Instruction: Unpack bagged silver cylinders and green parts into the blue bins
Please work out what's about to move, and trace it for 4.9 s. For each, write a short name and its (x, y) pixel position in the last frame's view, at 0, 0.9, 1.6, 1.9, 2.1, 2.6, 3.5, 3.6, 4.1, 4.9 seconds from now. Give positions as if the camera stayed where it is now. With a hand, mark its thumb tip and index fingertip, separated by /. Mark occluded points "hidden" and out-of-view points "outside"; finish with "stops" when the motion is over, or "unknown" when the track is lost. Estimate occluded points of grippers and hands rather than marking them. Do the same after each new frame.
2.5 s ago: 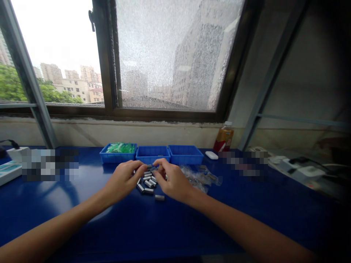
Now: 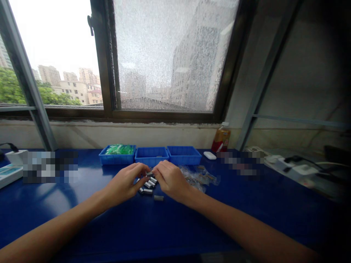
silver cylinder: (150, 173) (150, 170) (164, 155) hidden hidden hidden hidden hidden hidden hidden
left hand: (147, 177)/(149, 173) (146, 174)/(147, 173) (138, 171)/(140, 172) (148, 177)/(152, 176) (153, 176)/(153, 179) (152, 174)/(154, 179) (151, 169)/(149, 168) (151, 171)/(149, 170) (149, 177)/(150, 173) (144, 181)/(145, 182)
right hand: (153, 171)/(155, 176) (151, 176)/(151, 171) (164, 156)/(165, 156) (157, 166)/(155, 165) (154, 170)/(151, 170) (155, 170)/(154, 175) (151, 174)/(151, 176) (151, 175)/(152, 178) (155, 171)/(154, 174) (151, 181)/(152, 180)

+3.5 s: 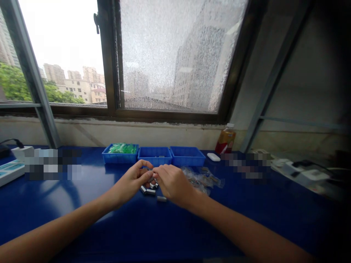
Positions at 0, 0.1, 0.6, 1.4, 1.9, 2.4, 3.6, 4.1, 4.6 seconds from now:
small clear plastic bag: hidden hidden hidden hidden hidden hidden hidden (181, 178) (165, 162)
left hand: (156, 170)/(153, 168) (156, 171)/(153, 170) (153, 177)/(154, 174) (148, 181)/(149, 183) (147, 180)/(150, 180) (150, 173)/(151, 175) (150, 177)/(155, 173) (151, 185)/(156, 176) (152, 165)/(159, 175)
right hand: (155, 175)/(155, 177) (156, 175)/(156, 178) (159, 172)/(158, 174) (155, 181)/(155, 180) (154, 178)/(155, 181) (157, 172)/(155, 169) (161, 169)/(164, 172) (183, 180)/(182, 174) (169, 166)/(168, 168)

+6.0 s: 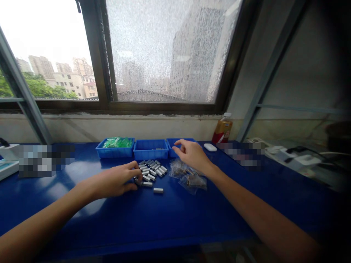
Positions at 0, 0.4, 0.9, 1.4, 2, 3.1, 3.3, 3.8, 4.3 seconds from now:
silver cylinder: (137, 179) (150, 172) (153, 167) (165, 148) hidden hidden hidden hidden hidden
silver cylinder: (148, 184) (148, 184) (148, 184) (147, 184) (145, 183) (151, 167) (155, 162) hidden hidden
silver cylinder: (158, 191) (158, 191) (158, 191) (158, 191) (158, 191) (158, 191) (158, 191) (152, 185) (145, 180)
left hand: (137, 185)/(142, 182) (145, 169)/(147, 171) (149, 169)/(148, 170) (151, 187)/(157, 182) (149, 189)/(154, 183) (148, 169)/(149, 170) (150, 172)/(151, 172) (150, 184)/(156, 182) (147, 181)/(152, 183)
right hand: (174, 149)/(174, 147) (150, 180)/(148, 171) (151, 172)/(152, 170) (164, 148)/(166, 147) (165, 155)/(162, 149) (150, 171)/(152, 169) (155, 161)/(157, 163) (171, 165)/(172, 161) (170, 164)/(167, 162)

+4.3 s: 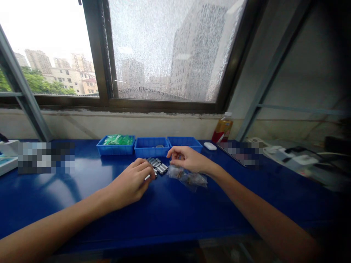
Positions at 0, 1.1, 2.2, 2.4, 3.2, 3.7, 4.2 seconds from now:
small clear plastic bag: (175, 164) (153, 159) (154, 161) (166, 147) hidden hidden hidden
small clear plastic bag: hidden hidden hidden hidden (174, 171) (163, 160) (157, 164)
left hand: (149, 178)/(154, 180) (148, 163)/(148, 163) (152, 164)/(151, 167) (152, 171)/(154, 173) (164, 183)/(167, 180) (157, 172)/(158, 175) (156, 168)/(154, 173)
right hand: (171, 162)/(168, 159) (156, 160)/(156, 165) (157, 162)/(156, 161) (171, 147)/(170, 146) (172, 169)/(167, 161) (165, 157)/(167, 156) (159, 160)/(163, 160)

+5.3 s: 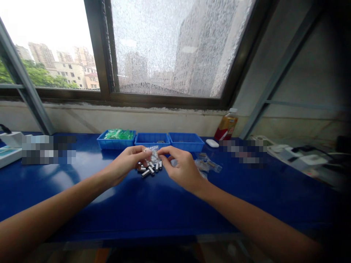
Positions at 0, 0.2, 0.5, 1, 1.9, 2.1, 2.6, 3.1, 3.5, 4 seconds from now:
small clear plastic bag: (153, 153) (153, 152) (155, 156) (156, 155) (181, 137) hidden hidden hidden hidden hidden
small clear plastic bag: hidden hidden hidden hidden hidden (176, 162) (158, 159) (154, 157) (152, 153) (156, 157)
left hand: (153, 150)/(151, 157) (151, 151)/(149, 150) (155, 155)/(151, 156) (149, 146)/(154, 158) (158, 184)/(163, 175) (158, 184)/(163, 176) (155, 152)/(158, 165) (149, 152)/(152, 152) (151, 149)/(155, 160) (154, 156)/(155, 155)
right hand: (162, 156)/(158, 154) (160, 156)/(160, 148) (157, 156)/(156, 158) (167, 152)/(156, 151) (181, 136)/(181, 133) (178, 166)/(172, 159) (165, 157)/(162, 157) (157, 150)/(156, 160) (158, 156)/(149, 153) (160, 154)/(159, 150)

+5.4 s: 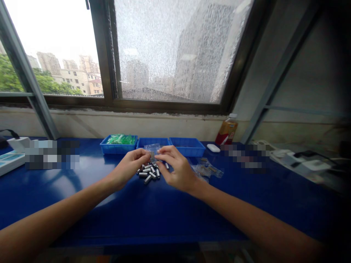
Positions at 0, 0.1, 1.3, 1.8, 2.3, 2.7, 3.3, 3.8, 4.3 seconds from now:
small clear plastic bag: (152, 151) (154, 154) (156, 158) hidden hidden hidden hidden hidden hidden
small clear plastic bag: hidden hidden hidden (178, 163) (170, 157) (155, 159) (153, 156) (155, 159) (154, 163)
left hand: (152, 156)/(151, 159) (151, 155)/(151, 156) (156, 167)/(161, 165) (155, 185)/(161, 180) (146, 167)/(150, 165) (153, 165)/(153, 167) stops
right hand: (160, 162)/(155, 159) (160, 158)/(158, 158) (162, 154)/(161, 159) (177, 154)/(177, 148) (173, 161)/(168, 153) (160, 164)/(158, 151) (159, 162)/(158, 165) (158, 166)/(158, 168) (157, 170)/(156, 173)

